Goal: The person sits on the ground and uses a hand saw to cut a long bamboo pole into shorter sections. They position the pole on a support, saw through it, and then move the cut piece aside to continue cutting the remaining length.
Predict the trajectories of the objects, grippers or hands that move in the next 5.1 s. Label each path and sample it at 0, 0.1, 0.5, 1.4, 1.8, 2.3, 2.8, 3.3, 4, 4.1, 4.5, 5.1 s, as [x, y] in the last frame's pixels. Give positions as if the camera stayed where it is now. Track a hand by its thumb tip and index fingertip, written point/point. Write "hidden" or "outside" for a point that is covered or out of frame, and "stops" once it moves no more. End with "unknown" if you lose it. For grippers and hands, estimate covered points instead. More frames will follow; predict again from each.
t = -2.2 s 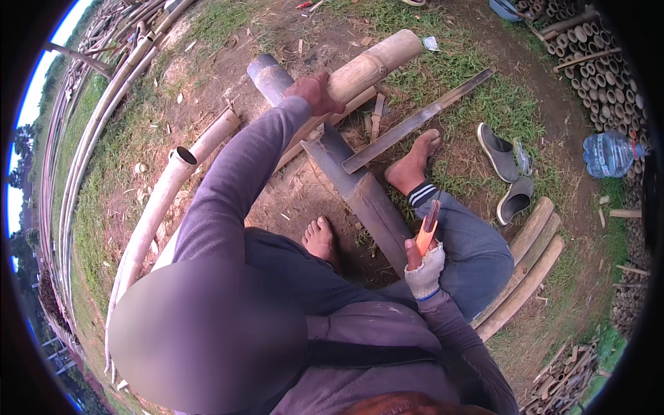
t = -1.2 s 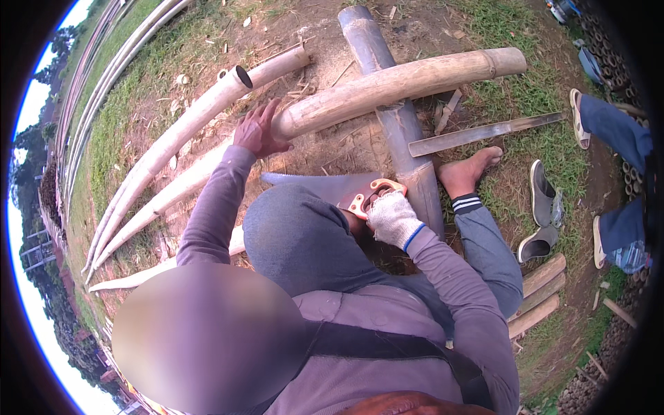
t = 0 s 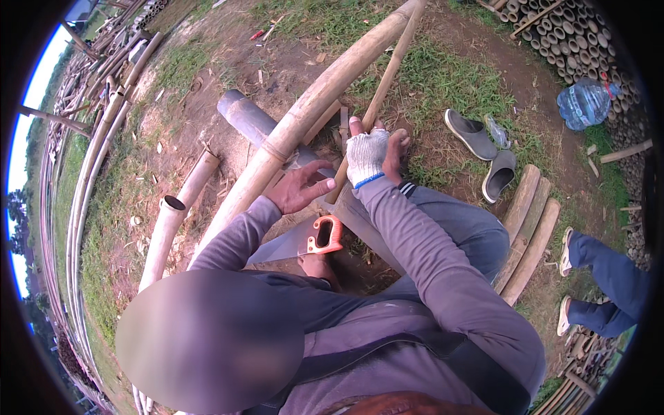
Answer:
long thick bamboo pole: [272, 154] [272, 154] [272, 154] [287, 137] [269, 166] [257, 183] [248, 186] [248, 185] [253, 188] [251, 186] [249, 192] [275, 165]
hand saw with orange handle: [299, 241] [299, 241] [299, 241] [293, 244] [291, 261] [322, 267] [323, 245] [310, 223] [291, 204] [289, 206] [275, 193] [281, 197]
thin split bamboo strip: [378, 102] [369, 92] [331, 111] [318, 88] [311, 84] [285, 121] [270, 135] [268, 139] [266, 148] [267, 143] [273, 138] [311, 94]
left hand: [332, 186]/[326, 164] [331, 184]/[329, 165] [314, 166]/[304, 146] [276, 141]/[268, 125] [269, 142]/[262, 130] [277, 141]/[266, 131] [263, 140]/[257, 130] [262, 143]/[254, 132] [267, 143]/[259, 134] [264, 142]/[256, 132] [270, 140]/[258, 129] [277, 133]/[267, 123]
right hand: [352, 116]/[358, 123] [335, 115]/[351, 117] [305, 121]/[332, 114] [333, 261]/[329, 247] [334, 273]/[334, 262] [391, 307]/[383, 278] [374, 293]/[373, 272] [341, 270]/[342, 255] [312, 245]/[317, 224] [313, 248]/[318, 227] [299, 232]/[303, 214] [307, 252]/[317, 229]

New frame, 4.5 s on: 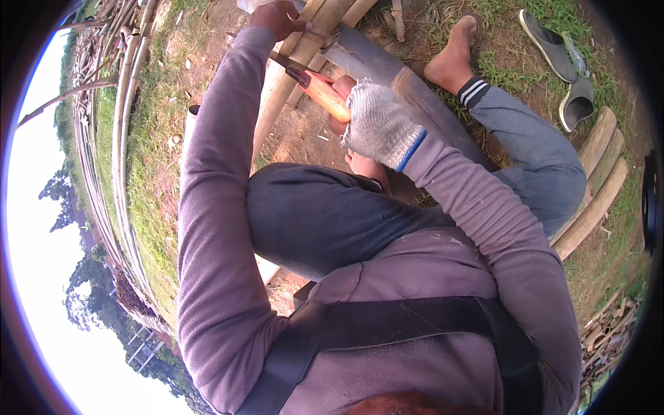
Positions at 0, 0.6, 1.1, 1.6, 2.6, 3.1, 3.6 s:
long thick bamboo pole: [280, 83] [302, 43] [302, 43] [268, 97] [263, 112] [270, 101] [268, 105]
hand saw with orange handle: [299, 74] [309, 81] [331, 100] [286, 94] [275, 143] [286, 112] [294, 110]
thin split bamboo strip: [304, 21] outside outside [441, 9] stops
left hand: [303, 26]/[288, 17] [306, 13]/[292, 5] [423, 28]/[408, 1] [277, 100]/[245, 87] [277, 126]/[252, 116] [284, 114]/[258, 101] [282, 116]/[253, 104]
right hand: [339, 124]/[344, 102] [350, 148]/[364, 121] [361, 141]/[366, 113] [346, 121]/[354, 80] [362, 145]/[356, 110] [361, 125]/[360, 88] [362, 135]/[362, 98]

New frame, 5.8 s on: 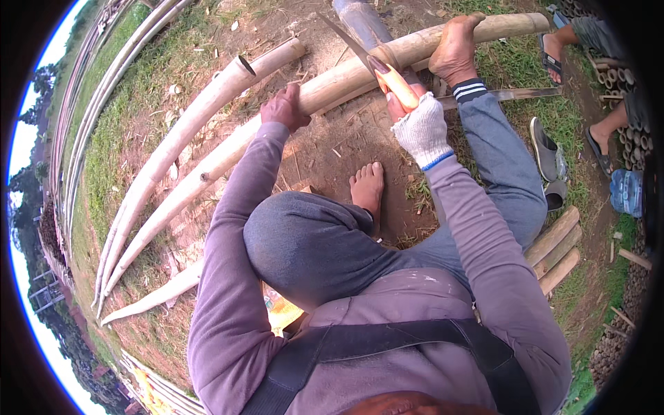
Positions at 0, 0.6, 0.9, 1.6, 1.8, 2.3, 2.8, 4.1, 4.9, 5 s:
hand saw with orange handle: [368, 60] [364, 48] [413, 126] [372, 59] [378, 75] [366, 59] [365, 51] [409, 129] [363, 50] [364, 54]
right hand: [394, 109]/[407, 108] [380, 81]/[396, 84] [439, 194]/[448, 188] [391, 96]/[403, 99] [400, 118]/[414, 119] [383, 95]/[400, 97] [382, 94]/[398, 94] [429, 190]/[440, 185] [383, 97]/[400, 99] [381, 94]/[398, 96]

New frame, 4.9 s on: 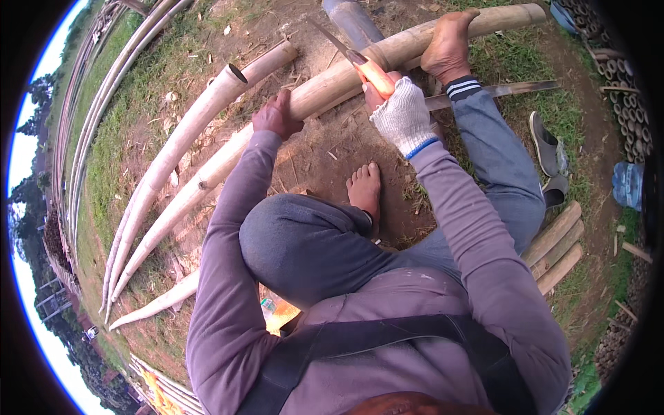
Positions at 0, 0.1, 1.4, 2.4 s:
hand saw with orange handle: [351, 55] [351, 58] [406, 139] [387, 107]
right hand: [373, 101]/[390, 102] [371, 99]/[389, 100] [426, 196]/[437, 193] [395, 149]/[408, 136]

